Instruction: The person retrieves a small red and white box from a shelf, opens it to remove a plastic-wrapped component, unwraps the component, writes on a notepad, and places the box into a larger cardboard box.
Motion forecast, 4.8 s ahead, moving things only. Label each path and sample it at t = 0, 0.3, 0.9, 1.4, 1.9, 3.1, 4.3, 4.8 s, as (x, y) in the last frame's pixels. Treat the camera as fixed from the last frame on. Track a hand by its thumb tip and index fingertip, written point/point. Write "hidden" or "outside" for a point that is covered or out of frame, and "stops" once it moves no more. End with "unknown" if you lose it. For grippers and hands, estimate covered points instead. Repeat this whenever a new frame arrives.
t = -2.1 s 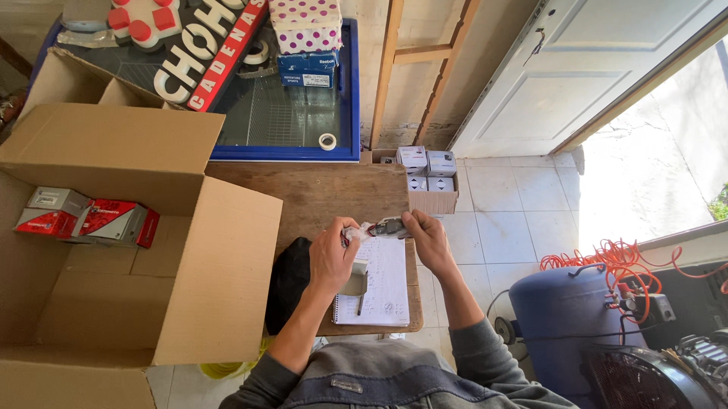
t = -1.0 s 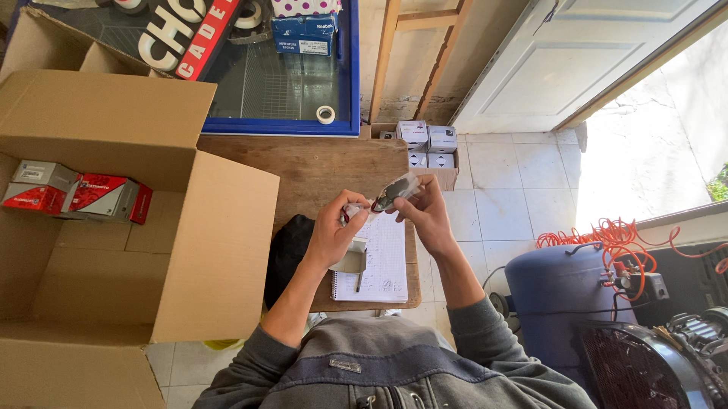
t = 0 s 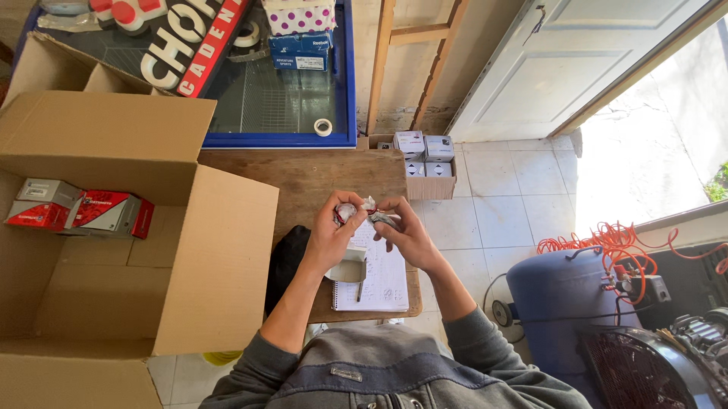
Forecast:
black turn signal light with wires: (383, 219) (384, 219) (387, 215) (387, 225) (376, 201) (336, 197) (382, 214) (386, 214)
black turn signal light with wires: (344, 212) (337, 213) (342, 211) (336, 217) (341, 234) (320, 234) (340, 229) (347, 237)
clear plastic bag: (382, 217) (379, 215) (376, 210) (378, 216) (386, 204) (422, 192) (387, 211) (385, 214)
clear plastic bag: (346, 211) (338, 212) (343, 210) (337, 219) (342, 236) (321, 236) (341, 234) (348, 241)
left hand: (365, 213)/(360, 204) (358, 211)/(354, 200) (361, 214)/(361, 210) (335, 188)/(332, 183) (336, 204)/(338, 199) (332, 213)/(321, 197) (360, 221)/(359, 204) (364, 224)/(365, 221)
right hand: (374, 228)/(380, 208) (376, 225)/(371, 207) (380, 221)/(380, 210) (399, 206)/(383, 203) (405, 195)/(400, 202) (435, 187)/(435, 196) (392, 208)/(387, 213) (382, 211)/(379, 204)

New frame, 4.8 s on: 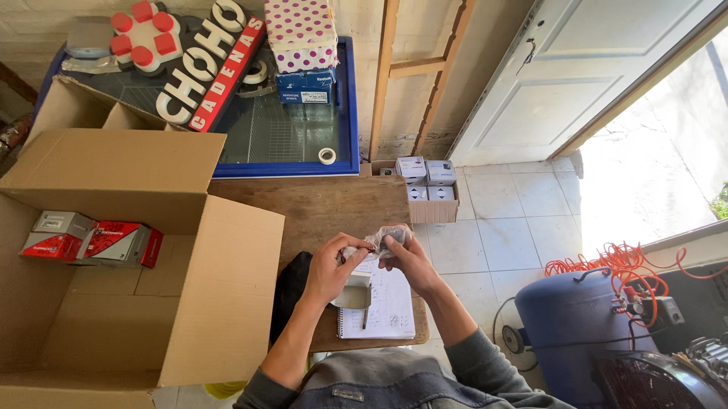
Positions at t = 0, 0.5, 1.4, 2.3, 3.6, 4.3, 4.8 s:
black turn signal light with wires: (390, 240) (389, 244) (383, 252) (372, 255) (377, 260) (382, 278) (380, 274)
black turn signal light with wires: (352, 264) (358, 271) hidden (354, 264) (352, 270) (332, 279) (365, 265)
clear plastic bag: (389, 240) (386, 244) (378, 253) (372, 252) (375, 260) (382, 276) (380, 272)
clear plastic bag: (353, 268) (359, 275) hidden (355, 266) (357, 276) (333, 279) (365, 266)
left hand: (368, 250)/(370, 247) (370, 258)/(368, 250) (383, 265)/(381, 247) (363, 252)/(364, 244) (364, 252)/(361, 252) (329, 257)/(324, 251) (360, 232)/(366, 229)
right hand: (386, 237)/(383, 230) (368, 252)/(370, 252) (379, 265)/(380, 246) (379, 242)/(386, 250) (366, 265)/(363, 243) (383, 277)/(395, 276) (389, 248)/(390, 247)

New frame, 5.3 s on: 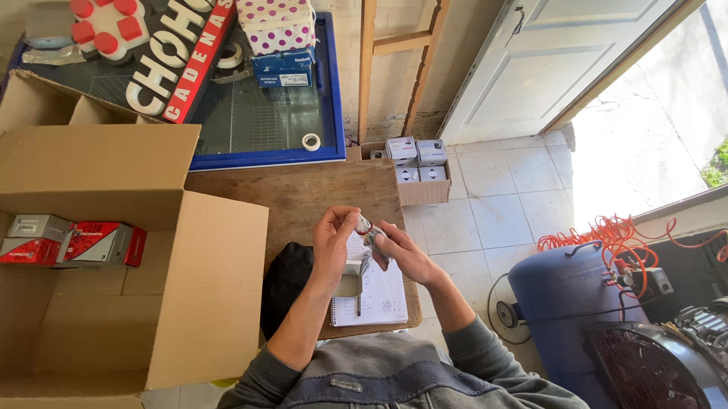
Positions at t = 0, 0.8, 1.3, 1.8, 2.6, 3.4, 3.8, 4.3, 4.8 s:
black turn signal light with wires: (377, 243) (386, 225) (398, 211) (386, 234) (377, 237) (349, 234) (366, 224) (366, 229) (365, 231)
clear plastic bag: (373, 242) (383, 224) (389, 210) (386, 235) (376, 241) (423, 206) (411, 218) (405, 221) (402, 222)
left hand: (358, 214)/(360, 211) (356, 223)/(358, 232) (345, 216)/(349, 220) (379, 245)/(388, 239) (353, 233)/(363, 257) (332, 241)/(338, 259) (349, 233)/(346, 243) (358, 244)/(348, 239) (345, 234)/(347, 254)
right hand: (375, 236)/(370, 247) (375, 230)/(388, 224) (402, 218)/(400, 205) (394, 220)/(381, 218) (385, 239)/(388, 228) (453, 196)/(447, 207) (435, 202)/(436, 218) (423, 207)/(425, 213) (419, 212)/(424, 214)

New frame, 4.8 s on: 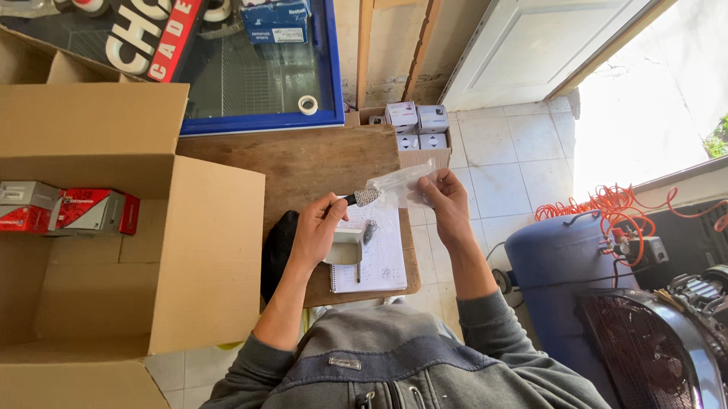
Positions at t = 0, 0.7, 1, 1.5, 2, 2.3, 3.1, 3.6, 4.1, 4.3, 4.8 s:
black turn signal light with wires: (365, 197) (375, 200) (364, 202) (374, 204) (402, 182) (407, 180) (365, 200) (336, 214) (353, 225) (362, 229) (388, 213)
clear plastic bag: (403, 187) (390, 189) (381, 184) (385, 193) (414, 171) (412, 173) (364, 189) (342, 203) (351, 220) (361, 222) (386, 193)
left hand: (344, 199)/(346, 220) (358, 215)/(360, 221) (345, 210)/(352, 217) (346, 207)/(354, 226) (368, 195)/(376, 195) (391, 200)/(387, 193) (370, 213)/(361, 211) (337, 206)/(331, 210) (353, 201)/(349, 204) (362, 190)/(357, 194) (392, 203)/(378, 180)
right hand: (420, 178)/(426, 180) (379, 191)/(383, 191) (380, 196)/(374, 176) (350, 215)/(348, 204) (397, 179)/(391, 194) (394, 185)/(385, 203) (368, 204)/(374, 184) (339, 218)/(344, 213) (360, 202)/(369, 202) (369, 210)/(367, 205) (393, 211)/(402, 200)

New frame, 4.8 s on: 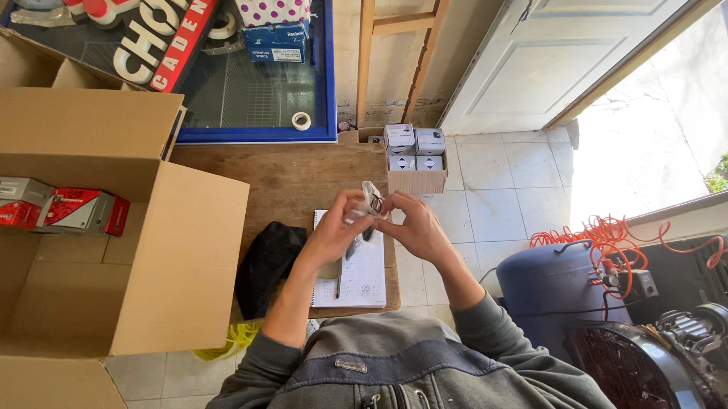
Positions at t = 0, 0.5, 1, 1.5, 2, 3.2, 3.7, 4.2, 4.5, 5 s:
black turn signal light with wires: (369, 227) (345, 236) (355, 252) (356, 244) (364, 223) (355, 219) (350, 213) (324, 238) (328, 251) (329, 268)
clear plastic bag: (367, 208) (348, 223) (353, 253) (348, 239) (361, 206) (359, 209) (354, 212) (328, 238) (331, 250) (329, 268)
left hand: (372, 218)/(361, 195) (334, 212)/(335, 211) (329, 233)/(322, 232) (342, 207)/(338, 206) (359, 211)/(355, 203) (362, 229)/(360, 213) (353, 217)/(348, 205) (328, 247)/(332, 228) (320, 264)/(316, 245) (321, 277)/(322, 259)
right hand: (373, 226)/(383, 216) (352, 223)/(366, 219) (347, 215)/(352, 219) (352, 224)/(361, 230) (361, 208)/(373, 178) (356, 203)/(365, 204) (345, 219)/(363, 204) (335, 235)/(344, 224) (337, 257)/(344, 254) (335, 268)/(347, 269)

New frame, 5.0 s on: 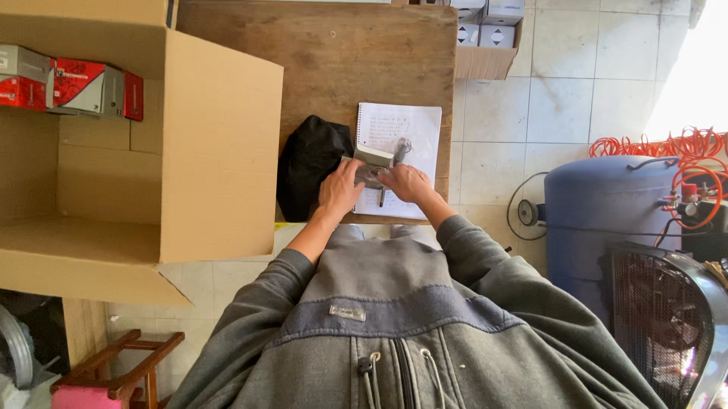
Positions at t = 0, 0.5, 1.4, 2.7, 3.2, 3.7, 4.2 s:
black turn signal light with wires: (400, 151) (400, 151) (400, 151) (419, 150) (392, 155) (387, 144) (373, 142)
clear plastic bag: (402, 149) (402, 149) (402, 149) (417, 147) (388, 152) (382, 141) (372, 140)
small open grey box: (371, 165) (368, 162) (372, 162) (378, 176) (372, 182) stops
left hand: (361, 184)/(363, 164) (365, 185)/(364, 169) (367, 189)/(367, 179) (387, 184)/(380, 161) (384, 158)/(381, 145) (369, 147)/(381, 156) (367, 144)/(366, 149)
right hand: (377, 174)/(389, 175) (381, 173)/(380, 171) (378, 178)/(386, 179) (410, 154)/(411, 142) (395, 130)/(385, 158) (367, 154)/(396, 139) (379, 162)/(381, 127)

